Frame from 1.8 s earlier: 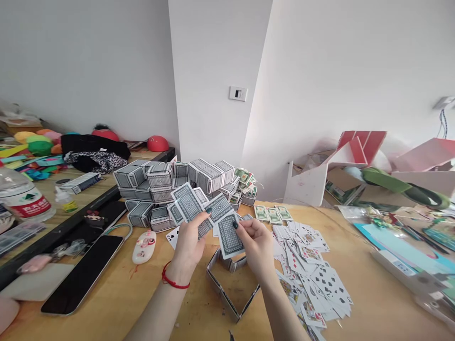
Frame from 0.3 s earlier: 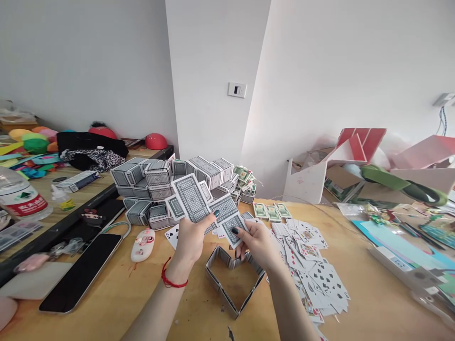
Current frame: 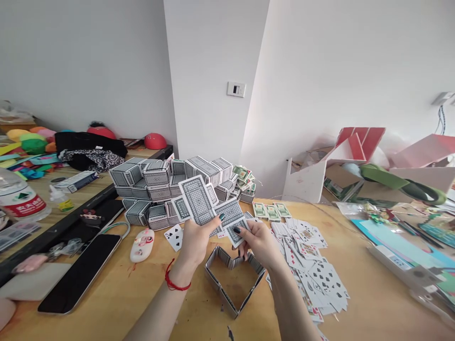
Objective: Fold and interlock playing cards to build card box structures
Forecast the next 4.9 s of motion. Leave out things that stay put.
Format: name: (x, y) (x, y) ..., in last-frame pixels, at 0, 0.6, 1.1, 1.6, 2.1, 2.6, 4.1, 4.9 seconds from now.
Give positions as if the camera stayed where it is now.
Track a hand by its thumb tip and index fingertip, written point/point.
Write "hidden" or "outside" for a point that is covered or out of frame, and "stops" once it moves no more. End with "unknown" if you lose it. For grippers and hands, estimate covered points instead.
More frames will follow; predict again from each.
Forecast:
interlocked playing card assembly: (208, 206) (212, 208) (213, 209) (214, 210) (212, 210) (207, 210) (214, 213) (202, 208)
blue-backed playing card: (236, 230) (238, 228) (238, 227) (239, 228) (236, 224) (229, 217) (234, 222) (224, 219)
left hand: (221, 216)/(218, 203) (226, 219)/(223, 209) (228, 219)/(226, 209) (229, 220)/(227, 214) (226, 221)/(223, 208) (221, 220)/(222, 215) (221, 218)/(218, 203) (213, 213)/(206, 196)
right hand: (235, 226)/(241, 237) (237, 225)/(238, 222) (240, 225)/(240, 221) (238, 231)/(239, 233) (233, 235)/(233, 236) (234, 236)/(224, 230) (239, 220)/(238, 220) (252, 222)/(251, 220)

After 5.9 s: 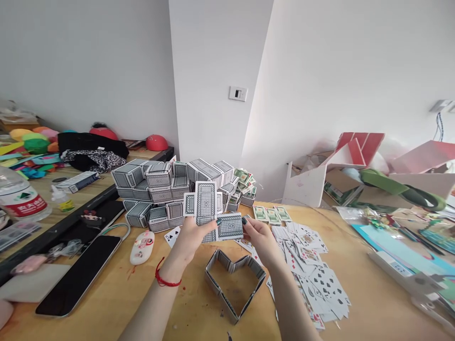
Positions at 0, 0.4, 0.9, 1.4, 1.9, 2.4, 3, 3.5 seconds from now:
interlocked playing card assembly: (210, 213) (213, 214) (206, 210) (230, 215) (216, 223) (214, 251) (211, 223) (218, 215)
blue-backed playing card: (230, 226) (232, 225) (230, 209) hidden hidden hidden hidden hidden
left hand: (219, 220)/(219, 212) (222, 219)/(221, 204) (216, 213)/(212, 203) (234, 312)/(245, 278) (197, 225)/(199, 221) (211, 234)/(210, 241) (204, 213)/(200, 206) (205, 210)/(203, 205)
right hand: (243, 220)/(232, 226) (236, 222)/(230, 216) (228, 225)/(225, 231) (256, 214)/(251, 216) (236, 224)/(238, 227) (231, 227)/(232, 230) (255, 234)/(259, 226) (250, 238)/(256, 239)

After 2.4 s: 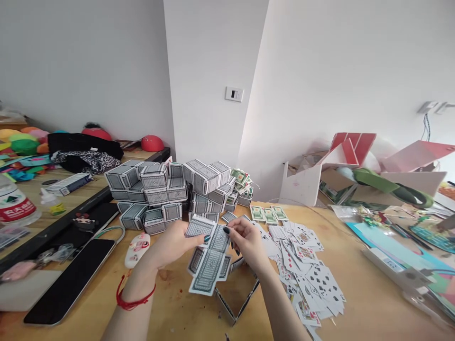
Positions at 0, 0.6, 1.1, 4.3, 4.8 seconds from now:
interlocked playing card assembly: (210, 253) (208, 225) (214, 216) (222, 215) (224, 215)
blue-backed playing card: hidden (250, 229) (246, 232) (215, 229) (217, 229)
left hand: (208, 236)/(207, 242) (200, 214)/(196, 207) (201, 211)/(199, 207) (206, 218)/(210, 221) (210, 215)/(211, 216)
right hand: (228, 228)/(229, 231) (253, 235)/(256, 227) (248, 239)/(253, 239) (218, 232)/(220, 256) (218, 231)/(220, 253)

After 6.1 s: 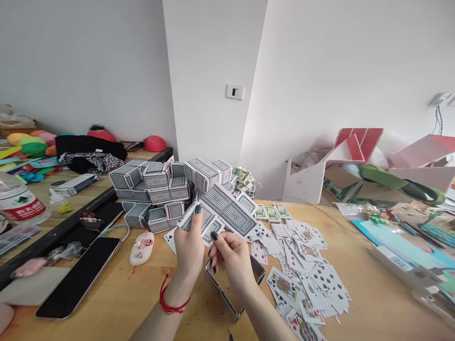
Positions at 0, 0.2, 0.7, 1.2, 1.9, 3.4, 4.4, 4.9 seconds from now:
interlocked playing card assembly: (220, 212) (221, 213) (220, 215) (223, 225) (227, 213) (225, 214) (216, 244) (217, 247)
blue-backed playing card: (210, 228) (211, 229) (205, 223) (216, 233) (213, 226) (201, 217) hidden hidden
left hand: (199, 209)/(202, 209) (200, 210)/(203, 209) (218, 222)/(216, 209) (225, 234)/(228, 218) (205, 221)/(215, 238) (205, 209)/(204, 203) (211, 225)/(209, 218) (213, 227)/(213, 221)
right hand: (214, 232)/(213, 251) (215, 232)/(213, 252) (218, 234)/(209, 225) (231, 231)/(218, 235) (214, 236)/(216, 242) (222, 243)/(220, 232) (252, 220)/(250, 223) (247, 233)/(243, 231)

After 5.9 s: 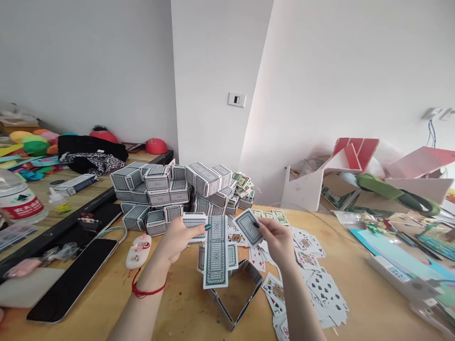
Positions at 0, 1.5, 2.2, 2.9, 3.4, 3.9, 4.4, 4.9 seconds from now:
interlocked playing card assembly: (215, 246) (221, 256) (222, 255) (222, 253) (222, 256) (226, 255) (229, 255) (230, 258)
blue-backed playing card: (250, 227) (245, 240) (243, 236) stops
left hand: (210, 226)/(208, 221) (219, 232)/(218, 227) (219, 231)/(218, 225) (219, 231)/(217, 226) (219, 231)/(217, 224) (222, 232)/(220, 225) (219, 235)/(222, 226) (221, 236)/(223, 226)
right hand: (257, 224)/(254, 223) (248, 233)/(244, 234) (245, 235)/(252, 247) (243, 237)/(253, 249) (246, 235)/(255, 250) (245, 234)/(255, 248) stops

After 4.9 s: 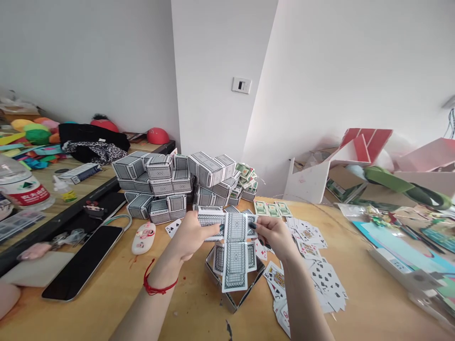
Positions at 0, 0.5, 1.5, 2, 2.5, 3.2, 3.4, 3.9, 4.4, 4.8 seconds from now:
interlocked playing card assembly: (233, 247) (235, 246) (235, 251) (232, 249) (232, 248) (228, 230) (231, 232) (236, 243) (234, 240) (232, 242)
blue-backed playing card: (245, 226) (246, 226) (244, 228) (244, 228) (244, 227) (242, 217) (244, 219) (247, 223) (245, 222) (242, 221)
left hand: (224, 226)/(227, 216) (226, 226)/(229, 217) (222, 213)/(222, 218) (226, 224)/(225, 215) (227, 223)/(225, 216) (231, 223)/(230, 218) (233, 225)/(233, 220) (230, 219)/(228, 216) (228, 218)/(225, 212) (219, 208)/(220, 205)
right hand: (252, 223)/(261, 237) (252, 225)/(263, 240) (249, 226)/(257, 240) (248, 226)/(253, 236) (246, 227)/(253, 236) (242, 226)/(244, 207) (247, 223)/(244, 213) (249, 221)/(249, 229) (247, 226)/(246, 223) (244, 223)/(246, 224)

